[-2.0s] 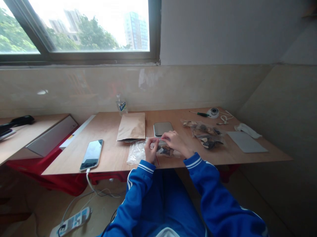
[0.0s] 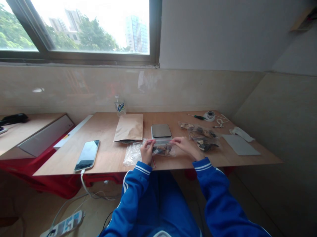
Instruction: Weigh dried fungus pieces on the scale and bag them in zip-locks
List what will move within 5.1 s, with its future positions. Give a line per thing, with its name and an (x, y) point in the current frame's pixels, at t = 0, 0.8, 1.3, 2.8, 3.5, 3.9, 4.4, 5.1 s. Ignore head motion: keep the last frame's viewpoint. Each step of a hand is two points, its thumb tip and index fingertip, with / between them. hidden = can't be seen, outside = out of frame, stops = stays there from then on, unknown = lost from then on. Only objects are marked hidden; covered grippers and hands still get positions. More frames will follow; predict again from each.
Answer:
filled zip-lock bag of dried fungus: (162, 148) (199, 141) stops
brown kraft paper pouch: (129, 128) (129, 128) (129, 128) (138, 130) stops
bunch of dried fungus pieces: hidden hidden hidden hidden (149, 137) (161, 129) stops
left hand: (155, 142)/(155, 141) (149, 141)/(155, 145) (133, 135)/(134, 132) (134, 135)/(134, 132) stops
right hand: (171, 142)/(169, 144) (212, 126)/(215, 123) (171, 150)/(168, 144) unknown

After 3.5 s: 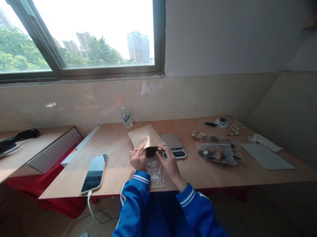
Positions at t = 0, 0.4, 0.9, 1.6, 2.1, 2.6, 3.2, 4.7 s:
bunch of dried fungus pieces: (160, 152) (172, 141) stops
right hand: (159, 152)/(159, 146) (171, 141)/(170, 135) (173, 145)/(170, 139) (170, 132)/(169, 130) (157, 154)/(152, 154) (146, 155)/(140, 153) (151, 153)/(148, 151) (167, 156)/(164, 154)

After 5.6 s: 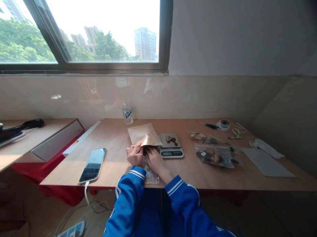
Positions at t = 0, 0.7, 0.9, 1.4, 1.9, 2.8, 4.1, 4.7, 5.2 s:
right hand: (147, 156)/(143, 150) (156, 155)/(150, 152) (171, 144)/(167, 141) (151, 156)/(145, 155) (144, 151)/(142, 148) (164, 138)/(166, 139) (145, 150)/(142, 150) (147, 150)/(144, 149) (174, 140)/(171, 138)

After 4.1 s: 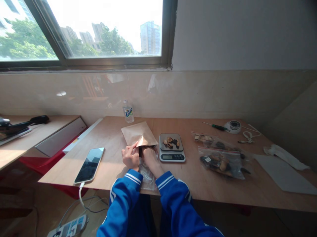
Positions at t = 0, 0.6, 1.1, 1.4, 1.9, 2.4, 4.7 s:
right hand: (145, 151)/(141, 151) (146, 152)/(143, 151) (176, 143)/(172, 140) (176, 135)/(173, 133) (144, 156)/(139, 151) (143, 154)/(141, 153) unknown

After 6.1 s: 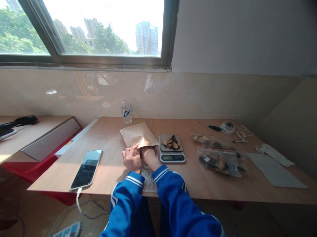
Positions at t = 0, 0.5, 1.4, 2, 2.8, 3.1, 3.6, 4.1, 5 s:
left hand: (137, 147)/(137, 144) (138, 147)/(136, 145) (138, 146)/(137, 144) (141, 149)/(141, 144) (151, 168)/(150, 163) (150, 168)/(149, 166) (149, 167)/(148, 165) (145, 162)/(146, 160) (140, 146)/(138, 140)

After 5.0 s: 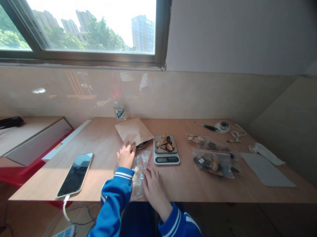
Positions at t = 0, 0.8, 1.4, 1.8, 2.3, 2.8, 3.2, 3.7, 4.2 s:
clear zip-lock bag with red seal: (140, 172) (140, 172) (136, 175) (136, 169) (141, 160) stops
bunch of dried fungus pieces: (165, 144) (165, 144) (165, 144) (165, 144) (165, 144) (169, 144) (167, 142) (151, 152) (145, 164)
left hand: (133, 148)/(132, 141) (141, 175)/(141, 167) (139, 173)/(140, 172) (126, 164)/(127, 157) (136, 157)/(136, 146) (140, 157)/(140, 152) stops
right hand: (145, 180)/(141, 171) (146, 177)/(144, 172) (145, 174)/(145, 171) (159, 164)/(156, 168) (165, 145)/(172, 138) (171, 145)/(173, 139) (164, 141)/(165, 136) (154, 143)/(152, 141) (169, 146)/(167, 140)

